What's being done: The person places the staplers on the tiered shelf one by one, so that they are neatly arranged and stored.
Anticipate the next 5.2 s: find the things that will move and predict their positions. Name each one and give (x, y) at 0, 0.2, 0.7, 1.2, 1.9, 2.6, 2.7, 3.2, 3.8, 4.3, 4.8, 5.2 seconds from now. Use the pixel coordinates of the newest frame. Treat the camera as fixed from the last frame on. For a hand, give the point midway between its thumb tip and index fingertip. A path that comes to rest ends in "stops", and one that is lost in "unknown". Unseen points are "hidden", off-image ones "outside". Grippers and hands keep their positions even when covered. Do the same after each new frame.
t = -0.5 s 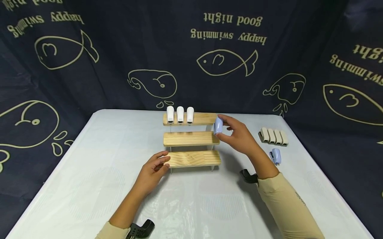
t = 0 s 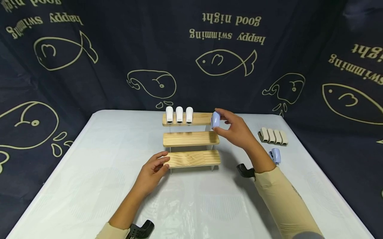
blue mini stapler: (215, 120) (211, 117) (201, 114) stops
blue mini stapler: (276, 156) (276, 156) (276, 156) (276, 156) (276, 156) (276, 156) (276, 156) (275, 156) (275, 157) (275, 156) (273, 155) (263, 148)
right hand: (215, 119) (211, 116) (200, 113) (198, 112) (209, 115) (267, 141) (273, 144) (275, 153) (276, 156) (276, 157) (274, 153) (265, 147)

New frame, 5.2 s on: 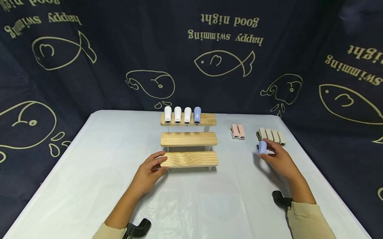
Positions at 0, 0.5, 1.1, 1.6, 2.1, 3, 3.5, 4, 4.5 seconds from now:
blue mini stapler: (262, 148) (247, 143) (228, 122) (210, 115) stops
right hand: (263, 147) (248, 142) (227, 121) (210, 114) (206, 112) (225, 120) (243, 127) (243, 130) (242, 131)

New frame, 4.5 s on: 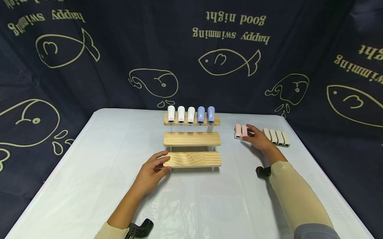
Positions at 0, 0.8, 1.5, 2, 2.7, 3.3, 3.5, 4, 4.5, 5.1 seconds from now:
pink mini stapler: (244, 131) (244, 131) (245, 132) (245, 132) (246, 131) (238, 129) (233, 129) (221, 131) (205, 134) (188, 138)
right hand: (246, 131) (245, 131) (245, 132) (247, 132) (248, 130) (238, 128) (233, 129) (220, 131) (204, 134) (187, 138)

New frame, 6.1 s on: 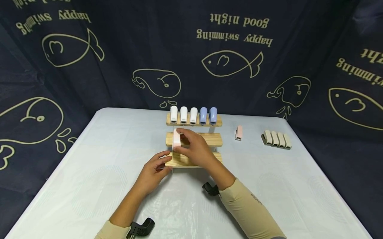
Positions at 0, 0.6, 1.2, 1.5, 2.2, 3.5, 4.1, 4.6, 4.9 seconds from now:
right hand: (174, 140) (174, 138) (173, 137) (178, 138) (233, 131) (240, 130) (242, 130) (241, 129) (242, 126)

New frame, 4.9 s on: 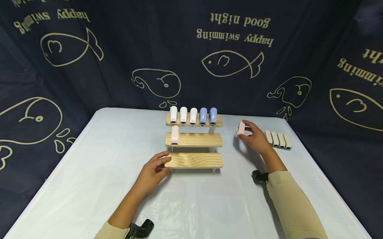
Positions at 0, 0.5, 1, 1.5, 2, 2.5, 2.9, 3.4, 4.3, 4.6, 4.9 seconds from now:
pink mini stapler: (241, 129) (237, 128) (226, 132) (207, 136) (194, 140) (185, 141) (185, 141) (185, 137) stops
right hand: (242, 127) (239, 127) (226, 132) (206, 135) (192, 140) (184, 142) (183, 142) (184, 140) stops

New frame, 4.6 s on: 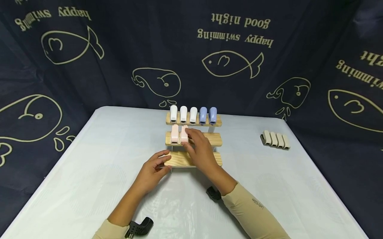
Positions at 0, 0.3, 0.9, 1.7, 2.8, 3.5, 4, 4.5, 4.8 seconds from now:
right hand: (183, 137) (184, 137) (192, 138) (263, 133) (286, 140) stops

